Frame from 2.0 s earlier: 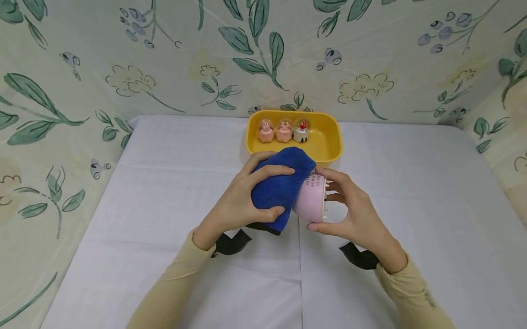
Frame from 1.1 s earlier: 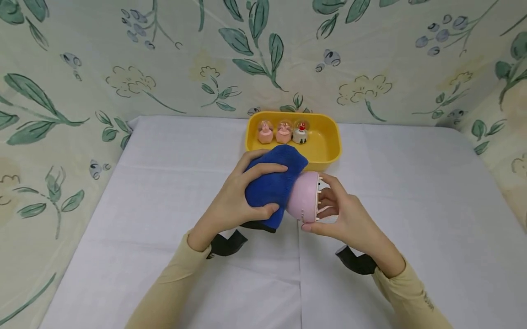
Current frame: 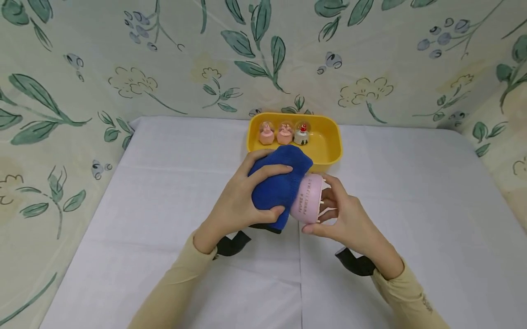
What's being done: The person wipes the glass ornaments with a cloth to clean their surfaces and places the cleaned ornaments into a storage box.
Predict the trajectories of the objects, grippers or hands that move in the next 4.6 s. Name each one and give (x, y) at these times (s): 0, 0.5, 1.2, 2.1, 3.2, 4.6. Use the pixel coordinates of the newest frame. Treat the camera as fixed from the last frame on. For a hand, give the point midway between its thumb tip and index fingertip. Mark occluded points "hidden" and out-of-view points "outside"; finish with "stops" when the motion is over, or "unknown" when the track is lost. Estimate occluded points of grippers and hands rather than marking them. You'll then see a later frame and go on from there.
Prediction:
blue cleaning cloth: (277, 186) (283, 192) (277, 185) (292, 188) (284, 191) (275, 183)
large snow globe with pink base: (300, 196) (305, 201) (300, 196) (313, 199) (307, 199) (301, 202)
left hand: (293, 191) (296, 196) (292, 187) (305, 194) (297, 193) (288, 185)
right hand: (311, 200) (313, 198) (312, 204) (323, 191) (315, 194) (310, 200)

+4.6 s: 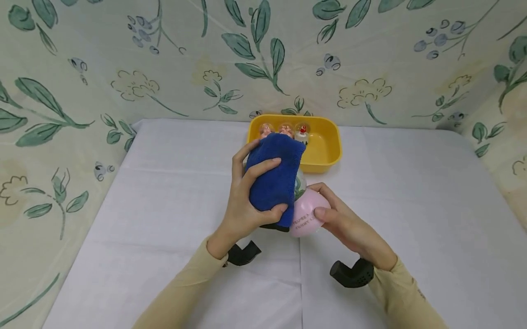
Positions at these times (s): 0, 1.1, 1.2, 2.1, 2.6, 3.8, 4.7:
blue cleaning cloth: (274, 181) (278, 193) (280, 193) (280, 189) (285, 190) (276, 188) (282, 189)
large snow globe with pink base: (301, 200) (324, 181) (322, 182) (314, 192) (317, 187) (308, 192) (311, 195)
left hand: (287, 183) (284, 178) (288, 177) (298, 184) (300, 192) (292, 186) (296, 188)
right hand: (309, 199) (333, 178) (332, 178) (323, 192) (321, 183) (315, 192) (315, 189)

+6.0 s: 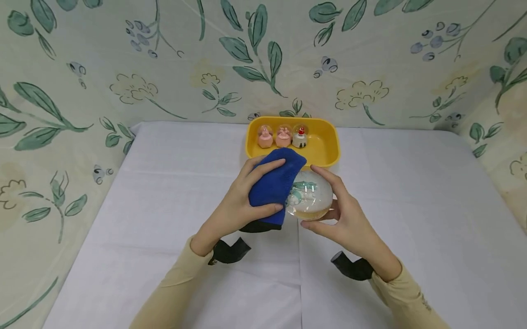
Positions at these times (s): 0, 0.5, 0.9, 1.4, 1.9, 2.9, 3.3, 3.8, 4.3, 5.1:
blue cleaning cloth: (273, 187) (277, 191) (283, 192) (270, 190) (281, 191) (282, 191) (284, 192) (274, 190) (287, 184) (275, 182)
large snow globe with pink base: (303, 195) (307, 195) (313, 192) (301, 195) (311, 192) (310, 195) (313, 194) (306, 194) (319, 183) (311, 175)
left hand: (287, 185) (292, 189) (296, 192) (284, 185) (294, 190) (297, 192) (298, 191) (290, 185) (304, 189) (288, 181)
right hand: (310, 198) (312, 196) (316, 187) (308, 197) (314, 186) (313, 192) (315, 187) (312, 196) (323, 172) (321, 170)

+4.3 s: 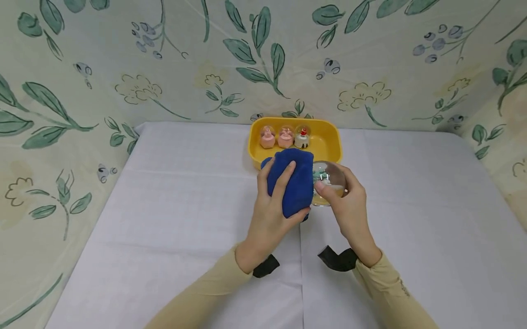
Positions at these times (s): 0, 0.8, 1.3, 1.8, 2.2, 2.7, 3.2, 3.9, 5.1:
blue cleaning cloth: (290, 184) (277, 182) (277, 181) (279, 181) (275, 177) (252, 191) (249, 214) (248, 219) (248, 220)
large snow globe with pink base: (321, 183) (314, 175) (308, 177) (309, 176) (312, 170) (326, 153) (331, 142) (325, 139) (316, 147)
left hand: (306, 189) (291, 181) (289, 175) (292, 179) (286, 177) (264, 191) (267, 216) (275, 221) unknown
right hand: (325, 172) (323, 170) (319, 175) (317, 177) (324, 166) (340, 145) (342, 132) (333, 131) (324, 142)

